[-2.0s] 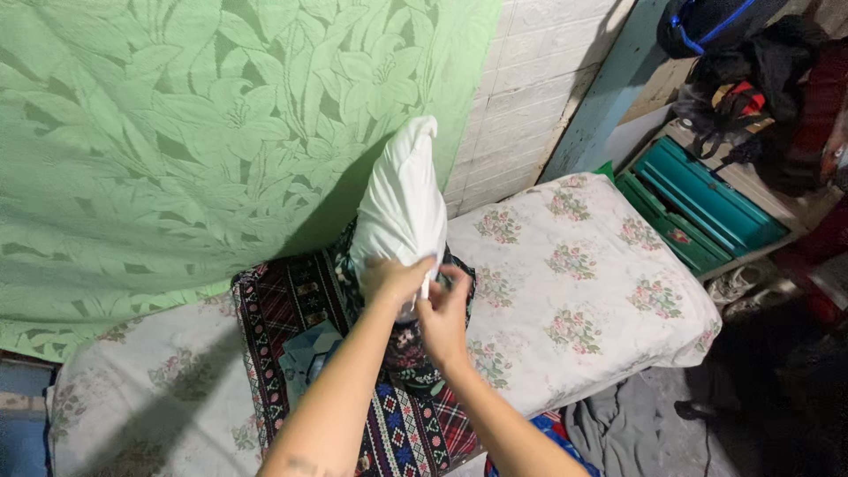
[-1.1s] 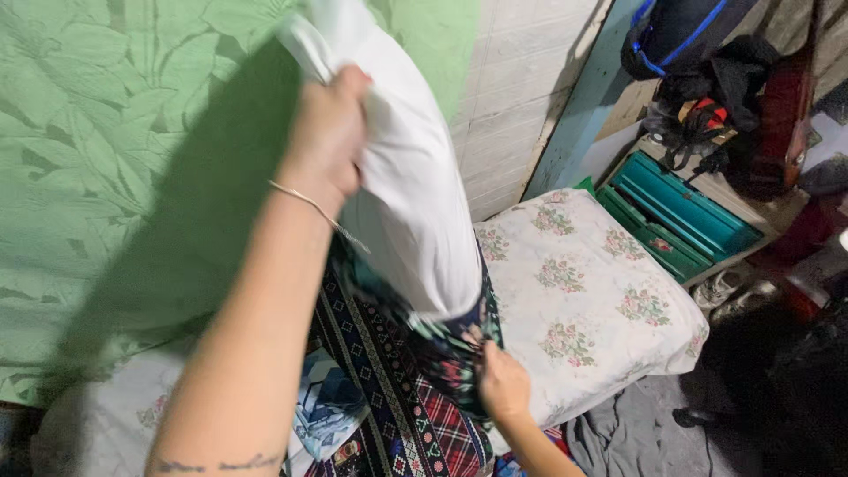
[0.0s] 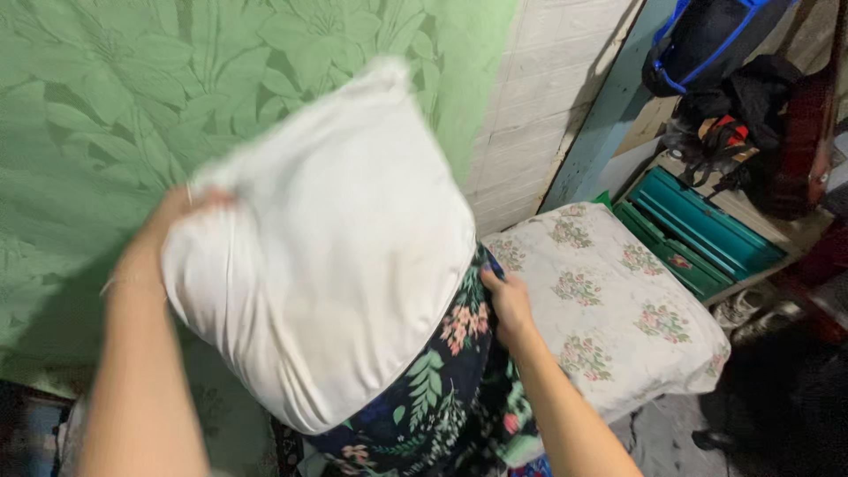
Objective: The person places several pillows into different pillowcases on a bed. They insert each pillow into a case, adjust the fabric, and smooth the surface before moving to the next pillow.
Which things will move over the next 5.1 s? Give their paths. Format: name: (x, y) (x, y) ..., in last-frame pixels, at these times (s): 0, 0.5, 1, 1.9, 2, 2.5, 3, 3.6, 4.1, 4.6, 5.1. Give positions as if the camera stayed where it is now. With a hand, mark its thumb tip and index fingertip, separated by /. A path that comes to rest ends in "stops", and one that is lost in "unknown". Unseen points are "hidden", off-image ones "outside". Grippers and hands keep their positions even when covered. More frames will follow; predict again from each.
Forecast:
white pillow: (331, 265) (358, 354) (323, 331) (337, 312) (352, 310) (401, 348) (427, 348) (490, 397) stops
dark floral pillowcase: (444, 391) (525, 341) (523, 315) (648, 424) (671, 422) hidden hidden hidden hidden hidden hidden
left hand: (248, 229)/(226, 206) (386, 328)/(377, 267) (338, 324)/(340, 292) (367, 279)/(341, 252) (400, 281)/(371, 253) (420, 320)/(407, 301) (288, 379)/(249, 332) outside outside outside unknown
right hand: (483, 269)/(472, 271) (431, 287)/(428, 292) (550, 261)/(549, 260) (717, 395)/(734, 397) (694, 391)/(712, 394) (455, 339)/(452, 268) (452, 294)/(449, 292) (166, 458)/(150, 444) outside outside outside

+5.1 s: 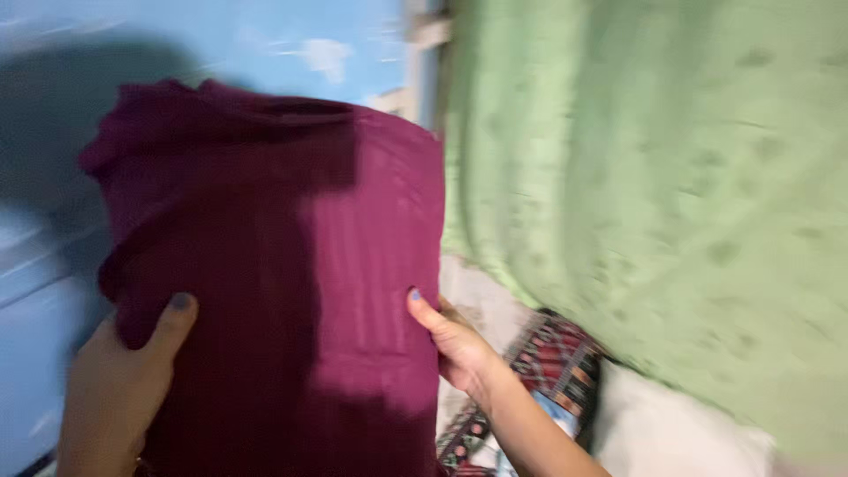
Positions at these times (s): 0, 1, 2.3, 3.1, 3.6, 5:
maroon pillowcase: (285, 291) outside outside outside outside outside
left hand: (184, 297)/(148, 309) outside outside outside outside outside
right hand: (413, 294)/(407, 290) outside outside outside outside outside

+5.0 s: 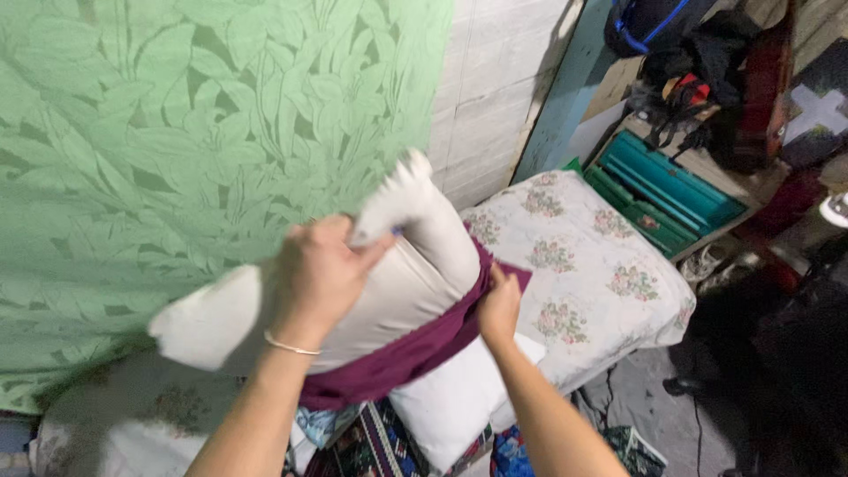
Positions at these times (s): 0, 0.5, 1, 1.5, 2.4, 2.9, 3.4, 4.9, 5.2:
maroon pillowcase: (417, 347) (474, 234) (527, 235) (461, 336) (597, 375) (596, 413) stops
cream pillow: (371, 285) (353, 250) (369, 251) (344, 263) (319, 166) (358, 235) (425, 285) (404, 301) (292, 393)
left hand: (391, 242)/(359, 259) (316, 175)/(326, 197) (320, 179)/(314, 217) (303, 195)/(294, 197) (155, 126)/(165, 116) (268, 222)/(286, 217) (384, 381)/(356, 393) (315, 450)/(312, 452) outside
right hand: (492, 288)/(490, 262) (429, 295)/(459, 270) (519, 292)/(532, 259) (535, 208)/(528, 205) (652, 380)/(659, 388) (469, 293)/(447, 315) (471, 288)/(475, 283) (405, 399)/(398, 385) outside/(214, 469)

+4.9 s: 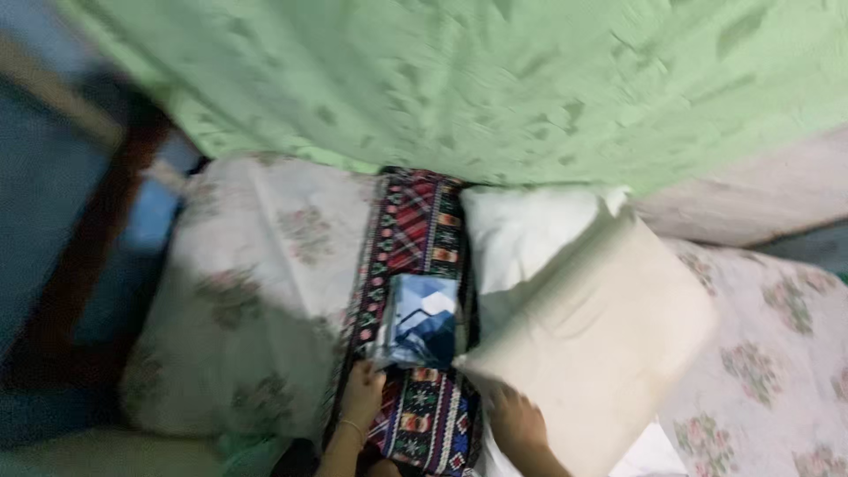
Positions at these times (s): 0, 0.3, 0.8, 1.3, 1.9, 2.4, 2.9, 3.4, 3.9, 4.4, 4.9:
cream pillow: (603, 344) outside stops
blue Stitch cartoon pillowcase: hidden outside outside outside (412, 326) (572, 399) (598, 370) (624, 365) (682, 330) (648, 257) (668, 257)
left hand: (381, 376)/(375, 371) (241, 370)/(229, 356) outside outside (259, 166)/(276, 178) (569, 217)/(582, 220) (631, 286)/(589, 284) (647, 243)/(616, 249) (680, 253)/(632, 187) (646, 259)/(623, 267) (681, 302)/(681, 258)
right hand: (492, 411)/(493, 392) (308, 355)/(314, 340) outside/(122, 472) outside/(229, 465) (598, 335)/(571, 338) (760, 261)/(746, 261) (641, 323)/(640, 290) (647, 385)/(666, 366) (628, 387)/(646, 394) (628, 364)/(642, 363) (674, 317)/(711, 304)

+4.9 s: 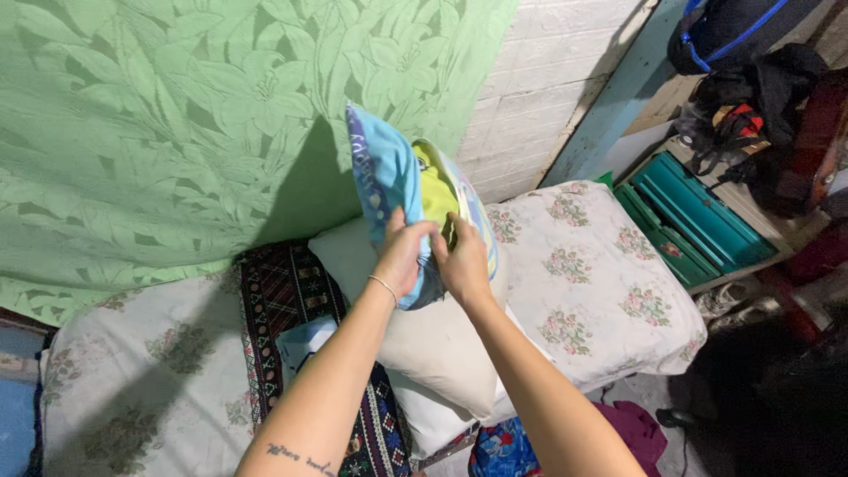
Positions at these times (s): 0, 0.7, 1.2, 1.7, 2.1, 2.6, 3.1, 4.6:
blue Stitch cartoon pillowcase: (404, 205) (406, 205) (468, 195) (441, 225) (407, 243) (457, 233) (460, 270) (443, 297)
lime green Ben 10 pillow: (435, 188) (455, 263) (450, 293) (457, 309) (455, 306) (415, 336) (394, 350) (428, 189)
left hand: (430, 226)/(425, 200) (388, 270)/(382, 246) (449, 204)/(444, 200) (424, 196)/(416, 200) (463, 223)/(460, 219) (445, 270)/(413, 254) (417, 283)/(412, 272) (435, 244)/(413, 212)
right hand: (440, 236)/(455, 218) (506, 230)/(493, 239) (474, 261)/(502, 232) (488, 281)/(499, 253) (480, 242)/(502, 233) (488, 241)/(491, 236) (518, 233)/(524, 238) (470, 307)/(461, 306)

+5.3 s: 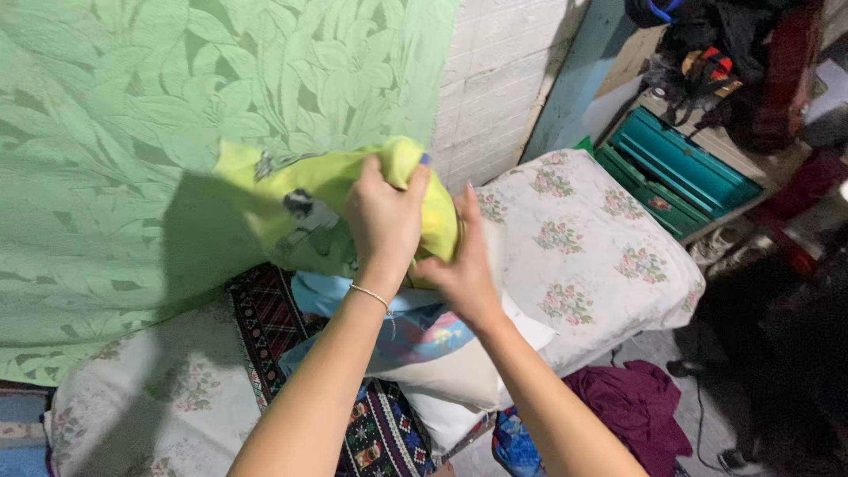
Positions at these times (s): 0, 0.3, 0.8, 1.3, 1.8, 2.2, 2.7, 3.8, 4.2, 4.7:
blue Stitch cartoon pillowcase: (404, 329) (420, 318) (412, 318) (411, 309) (423, 302) (446, 324) (464, 340) outside outside hidden
lime green Ben 10 pillow: (344, 212) (381, 205) (404, 220) (364, 222) (310, 197) (255, 201) (278, 224) (313, 193) (398, 221) (380, 233)
left hand: (424, 162)/(397, 166) (422, 304)/(398, 259) (391, 264)/(365, 236) (396, 240)/(400, 217) (363, 193)/(336, 163) (165, 137)/(110, 113) (135, 130)/(113, 106) (296, 110)/(272, 104) (468, 195)/(455, 163) (325, 237)/(281, 226)
right hand: (432, 257)/(471, 206) (433, 243)/(439, 222) (445, 228)/(445, 213) (476, 266)/(490, 251) (489, 278)/(484, 283) (532, 322)/(532, 329) (556, 339)/(554, 345) (674, 435)/(696, 433) (474, 270)/(523, 209) (443, 244)/(438, 241)

